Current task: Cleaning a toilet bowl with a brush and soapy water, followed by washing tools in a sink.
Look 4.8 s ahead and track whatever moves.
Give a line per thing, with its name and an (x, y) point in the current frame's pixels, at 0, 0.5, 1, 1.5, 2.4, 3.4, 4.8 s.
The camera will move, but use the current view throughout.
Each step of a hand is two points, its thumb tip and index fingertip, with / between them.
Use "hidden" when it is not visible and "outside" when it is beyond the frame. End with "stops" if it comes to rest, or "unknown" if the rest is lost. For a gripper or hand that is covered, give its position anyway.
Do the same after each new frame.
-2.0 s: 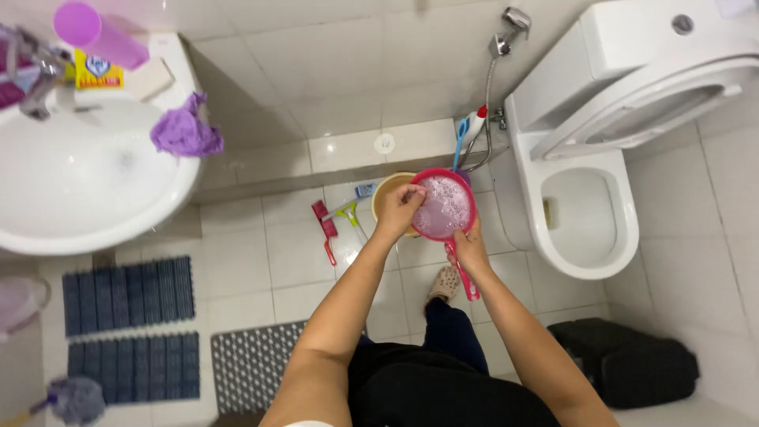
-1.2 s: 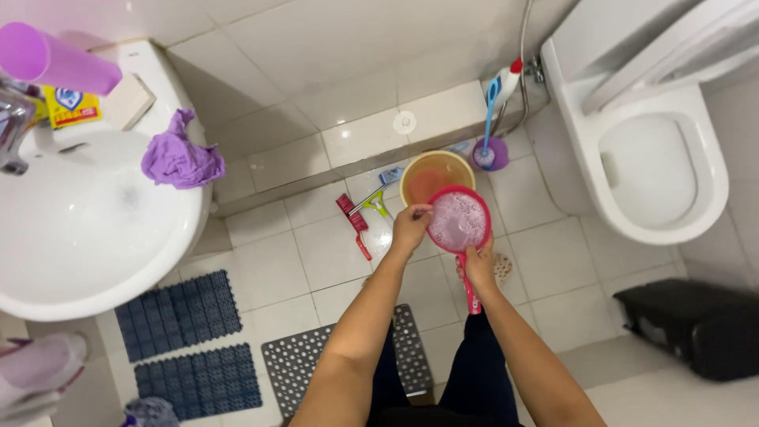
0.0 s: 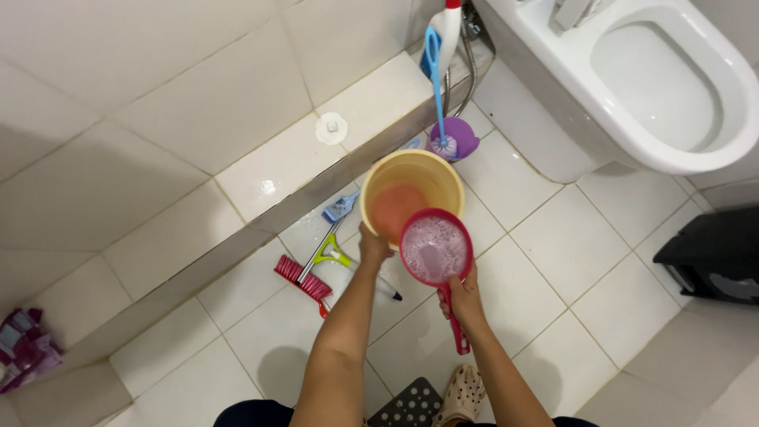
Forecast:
pink-red plastic water dipper: (436, 251) (430, 249) (423, 226) (680, 219) hidden outside outside
yellow plastic bucket: (410, 196) (480, 223) stops
long light-blue scrub brush with flat head: (352, 200) (352, 200) (376, 234) (426, 214) (753, 96) (680, 36) (577, 100)
left hand: (385, 232)/(369, 222) (407, 249)/(404, 247) (378, 239)/(372, 234) (404, 228)/(408, 217) outside outside (639, 53)/(622, 49)
right hand: (452, 276)/(461, 254) (443, 272)/(451, 249) (437, 257)/(456, 223) (727, 292)/(744, 236) unknown

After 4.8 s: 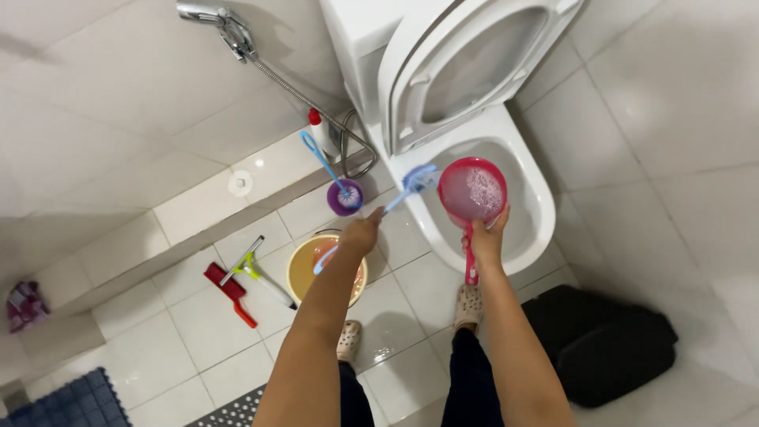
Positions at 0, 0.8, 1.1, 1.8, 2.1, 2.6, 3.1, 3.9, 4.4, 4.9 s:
pink-red plastic water dipper: (472, 197) (485, 282) (514, 305) (574, 319) (592, 316) (593, 275) (607, 201) (559, 138) (533, 169) (545, 215)
long light-blue scrub brush with flat head: (377, 217) (387, 264) (409, 285) (489, 311) (494, 295) (503, 252) (513, 196) (428, 186) (403, 218) (416, 235)
left hand: (376, 220)/(381, 207) (388, 269)/(389, 255) (410, 291)/(408, 276) (488, 319)/(485, 304) (491, 302)/(491, 288) (504, 254)/(504, 244) (499, 178)/(494, 173) (431, 189)/(428, 176) (404, 218)/(409, 201) (428, 225)/(424, 223)
right hand: (474, 220)/(507, 201) (482, 308)/(520, 293) (508, 332)/(549, 322) (568, 346)/(610, 341) (582, 340)/(625, 337) (586, 299)/(627, 293) (604, 226)/(644, 210) (567, 164)/(598, 131) (543, 193)/(572, 161) (549, 244)/(584, 219)

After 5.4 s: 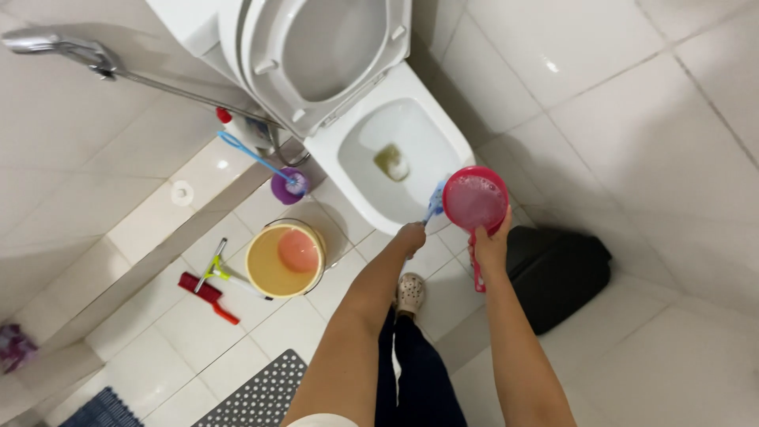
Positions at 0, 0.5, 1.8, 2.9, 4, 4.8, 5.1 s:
pink-red plastic water dipper: (476, 204) (469, 181) (386, 225) (356, 167) outside outside outside
long light-blue scrub brush with flat head: (421, 227) (400, 152) (341, 266) (267, 202) (303, 87) (323, 66) (248, 100)
left hand: (428, 230)/(428, 231) (399, 146)/(402, 141) (346, 279)/(342, 268) (270, 216)/(265, 203) (302, 95)/(300, 71) (319, 88)/(326, 49) (247, 120)/(252, 89)
right hand: (477, 229)/(511, 205) (474, 206)/(506, 181) (399, 250)/(419, 211) (366, 189)/(392, 143) (415, 9)/outside (426, 6)/outside (398, 6)/outside

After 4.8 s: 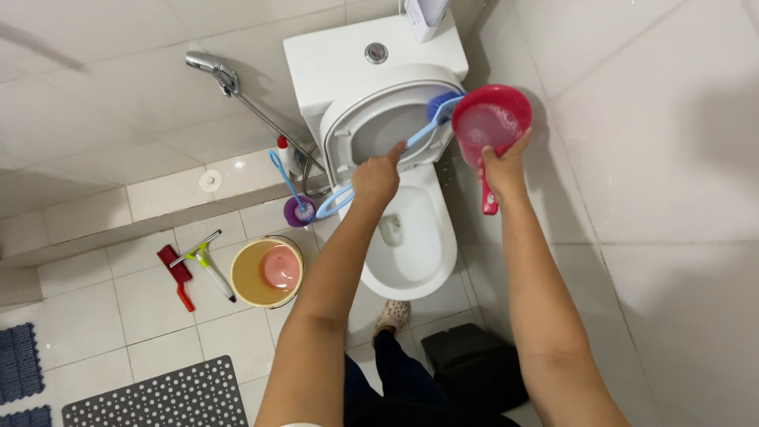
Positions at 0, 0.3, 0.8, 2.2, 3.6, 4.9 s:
pink-red plastic water dipper: (491, 128) (473, 122) (393, 118) (392, 215) (426, 206) (369, 229)
long light-blue scrub brush with flat head: (396, 153) (331, 153) (266, 168) (296, 199) (367, 185) (275, 228)
left hand: (385, 166)/(404, 142) (323, 166)/(338, 146) (259, 178)/(270, 162) (287, 206)/(302, 190) (360, 198)/(366, 177) (274, 234)/(278, 223)
right hand: (486, 151)/(537, 136) (469, 147)/(523, 128) (386, 144)/(444, 122) (383, 232)/(425, 229) (416, 223)/(455, 215) (361, 249)/(396, 237)

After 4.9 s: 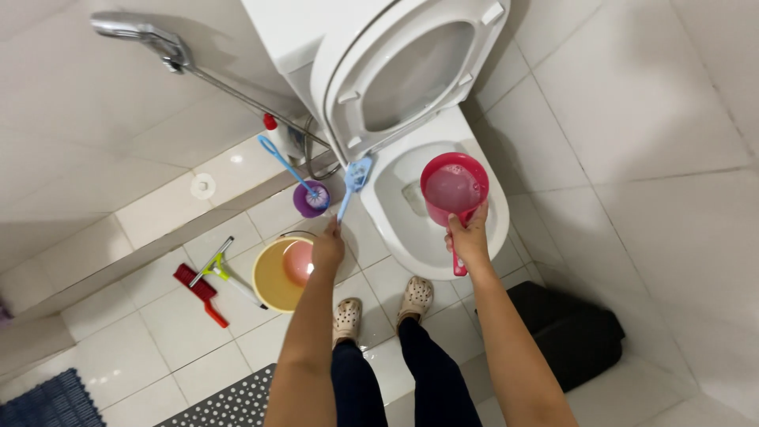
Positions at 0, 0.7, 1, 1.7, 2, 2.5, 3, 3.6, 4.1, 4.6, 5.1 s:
pink-red plastic water dipper: (454, 192) (460, 262) (456, 279) (400, 228) (402, 214) (436, 251) (479, 312) (498, 276) (497, 190) (509, 170) (499, 195)
long light-blue scrub brush with flat head: (338, 222) (341, 265) (366, 295) (327, 223) (324, 224) (361, 317) (395, 316) (453, 250) (447, 208) (446, 182) (436, 217)
left hand: (340, 228)/(339, 215) (342, 271)/(343, 257) (362, 299)/(367, 285) (324, 218)/(333, 226) (324, 226)/(332, 230) (363, 316)/(362, 302) (400, 329)/(399, 313) (458, 256)/(457, 244) (446, 209)/(451, 192) (453, 182)/(449, 171) (443, 220)/(440, 216)
right hand: (452, 216)/(486, 192) (440, 314)/(476, 297) (435, 330)/(470, 317) (363, 280)/(403, 255) (366, 261)/(406, 241) (415, 307)/(456, 288) (478, 360)/(518, 362) (509, 315)/(550, 313) (513, 214)/(555, 197) (523, 182)/(565, 157) (529, 215)/(559, 185)

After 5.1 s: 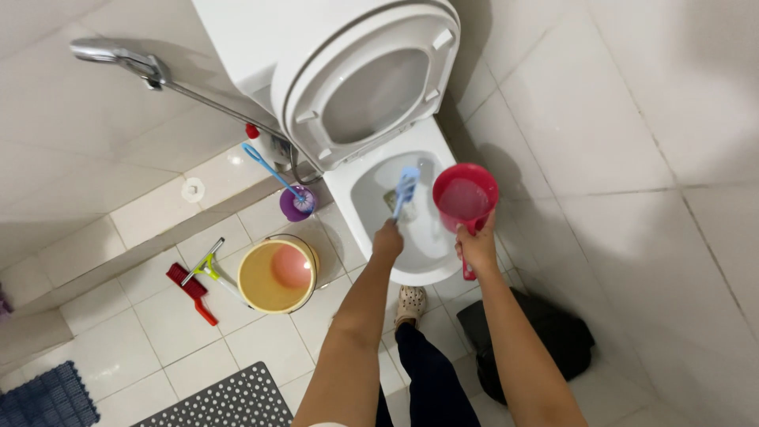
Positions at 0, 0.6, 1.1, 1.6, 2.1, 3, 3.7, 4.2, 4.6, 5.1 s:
pink-red plastic water dipper: (465, 200) (345, 241) (256, 215) (192, 58) outside (274, 12) stops
long light-blue scrub brush with flat head: (393, 222) (308, 259) (216, 244) (208, 177) (233, 154) (289, 229) (359, 288) (359, 294) (328, 300) (234, 299)
white toilet seat: (374, 95) (374, 95) (374, 95) (374, 95) (374, 95) (399, 143) (437, 202) (415, 192) stops
left hand: (398, 226)/(397, 221) (330, 248)/(329, 263) (234, 243)/(239, 242) (203, 176)/(230, 185) (233, 154)/(255, 166) (291, 237)/(299, 251) (363, 290)/(361, 297) (366, 297)/(363, 299) (332, 303)/(331, 296) (237, 301)/(240, 296)
right hand: (460, 226)/(491, 199) (347, 279)/(370, 253) (252, 301)/(291, 251) (204, 158)/(217, 134) (216, 8)/(222, 18) (381, 144)/(391, 137) (445, 269)/(456, 267) (444, 270)/(448, 259) (413, 274)/(414, 267) (291, 237)/(290, 225)

